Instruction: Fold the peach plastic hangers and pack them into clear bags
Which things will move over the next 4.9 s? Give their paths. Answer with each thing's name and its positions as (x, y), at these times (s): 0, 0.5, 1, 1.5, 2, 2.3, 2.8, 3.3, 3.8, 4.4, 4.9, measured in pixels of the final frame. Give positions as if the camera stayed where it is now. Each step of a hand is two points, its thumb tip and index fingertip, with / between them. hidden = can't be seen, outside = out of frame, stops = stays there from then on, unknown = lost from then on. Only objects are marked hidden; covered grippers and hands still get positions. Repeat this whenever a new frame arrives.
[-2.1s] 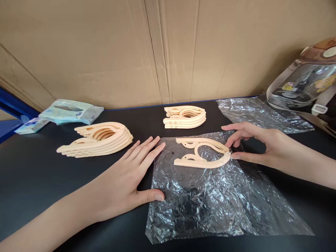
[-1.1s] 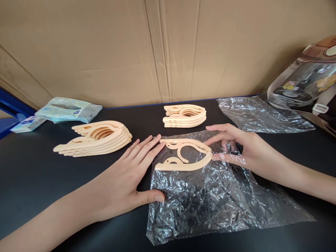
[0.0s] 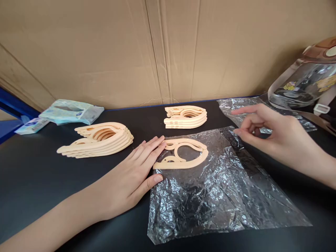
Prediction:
peach folding hanger: (185, 113) (185, 113) (184, 111) (213, 106) (289, 150) (278, 175) (237, 183) (229, 188) (217, 193) (206, 198) (193, 198)
left hand: (158, 176)/(168, 144) (160, 177)/(168, 145) (159, 178)/(167, 144) (160, 179)/(168, 144) (163, 181)/(171, 148) (165, 183)/(173, 150) unknown
right hand: (236, 132)/(232, 117) (206, 112)/(202, 96) (183, 125)/(176, 101) (210, 118)/(203, 88) (282, 164)/(270, 125) (275, 190)/(254, 152) (244, 202)/(224, 160) (259, 197)/(240, 162) (252, 196)/(233, 159) (244, 204)/(234, 174) (228, 203)/(214, 161)

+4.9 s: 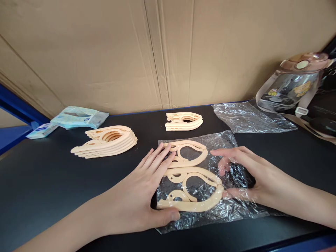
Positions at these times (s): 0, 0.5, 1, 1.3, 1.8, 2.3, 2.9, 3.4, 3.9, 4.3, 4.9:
peach folding hanger: (184, 118) (184, 118) (184, 118) (184, 117) (223, 115) (269, 155) (227, 153) (219, 152) (195, 152) (192, 152) (189, 153)
left hand: (176, 211)/(177, 152) (177, 197)/(175, 149) (157, 158)/(159, 139) (154, 165)/(167, 144) (160, 168)/(170, 147) (163, 175)/(175, 150) (163, 173)/(174, 151) unknown
right hand: (222, 191)/(209, 156) (237, 142)/(222, 126) (185, 129)/(179, 108) (184, 127)/(178, 104) (221, 127)/(214, 99) (267, 167)/(249, 132) (225, 168)/(216, 133) (234, 168)/(220, 132) (220, 161)/(209, 129) (221, 155)/(212, 128) (222, 158)/(212, 132)

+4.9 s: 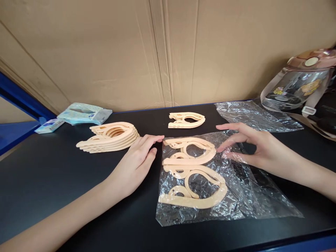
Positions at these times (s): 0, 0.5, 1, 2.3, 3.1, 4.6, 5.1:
peach folding hanger: (186, 119) (186, 119) (186, 119) (187, 115) (269, 168) (215, 185) (213, 185)
left hand: (157, 148)/(165, 141) (160, 149)/(164, 140) (167, 157)/(168, 137) (171, 170)/(178, 144) (173, 201)/(182, 150) (175, 209)/(180, 149) (177, 220)/(180, 149)
right hand: (224, 155)/(214, 130) (228, 162)/(215, 127) (229, 160)/(214, 128) (190, 125)/(183, 101) (275, 182)/(252, 139) (249, 191)/(236, 159) (261, 189)/(248, 172)

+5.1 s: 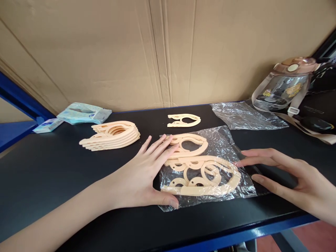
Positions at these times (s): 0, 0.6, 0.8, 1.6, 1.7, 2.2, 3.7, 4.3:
peach folding hanger: (209, 176) (198, 175) (195, 174) (187, 165) stops
peach folding hanger: (184, 120) (184, 120) (184, 120) (184, 120) (184, 120) (183, 120) (221, 145) (210, 147)
clear plastic bag: (205, 167) (206, 167) (206, 167) (208, 166) (208, 166) (208, 166) (197, 157) (198, 156)
right hand: (251, 177)/(239, 163) (255, 188)/(233, 163) (254, 190)/(231, 162) (253, 137)/(234, 113) (239, 118)/(228, 97) (185, 130)/(177, 103) (225, 156)/(212, 120) (229, 159)/(212, 123)

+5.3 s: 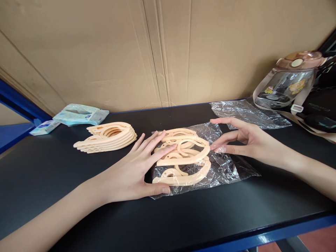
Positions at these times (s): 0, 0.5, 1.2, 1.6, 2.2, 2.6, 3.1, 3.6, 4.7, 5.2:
peach folding hanger: (185, 150) (182, 151) (180, 150) (180, 149) (175, 151) (177, 146) (177, 146) hidden hidden hidden
clear plastic bag: (196, 159) (196, 159) (196, 159) (196, 160) (191, 163) (198, 160) (190, 161) (187, 154) (178, 114) (180, 112)
left hand: (170, 191)/(178, 145) (170, 191)/(175, 139) (171, 164)/(171, 137) (170, 163)/(174, 142) (166, 160)/(176, 146) (209, 198)/(214, 166) (211, 204)/(217, 167) (198, 168)/(216, 154) (172, 130)/(195, 116) (178, 127)/(193, 114)
right hand: (218, 148)/(209, 124) (218, 149)/(208, 125) (218, 152)/(206, 128) (220, 150)/(206, 127) (228, 134)/(215, 127) (223, 130)/(220, 133) (190, 133)/(189, 137) (186, 129)/(184, 130) (181, 105)/(178, 105) (201, 99)/(195, 94)

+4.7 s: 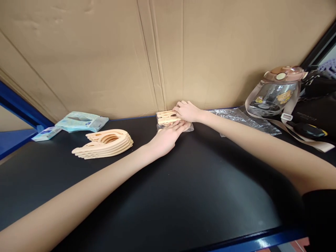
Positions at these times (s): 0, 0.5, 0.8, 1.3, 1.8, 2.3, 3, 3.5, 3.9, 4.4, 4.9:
peach folding hanger: (103, 140) (103, 140) (103, 140) (103, 140) (103, 140) (103, 140) (103, 140) (103, 140) (103, 140) (106, 141) (138, 129)
clear plastic bag: (243, 121) (243, 121) (236, 133) (191, 181) (194, 173) (197, 186) (185, 173) stops
left hand: (167, 138)/(189, 125) (173, 134)/(188, 123) (178, 144)/(190, 126) (171, 165)/(176, 149) (173, 199)/(173, 150) (172, 195)/(171, 144) (161, 158)/(164, 134) (157, 154)/(159, 125) (103, 143)/(107, 118) (104, 144)/(109, 127) (140, 145)/(135, 114)
right hand: (177, 113)/(175, 113) (195, 108)/(189, 104) (226, 137)/(233, 144) (196, 158)/(194, 161) (202, 152)/(207, 152) (197, 195)/(174, 175) (197, 169)/(181, 147) (223, 133)/(211, 140) (216, 136)/(205, 143) (216, 137)/(204, 144) (202, 150)/(194, 139)

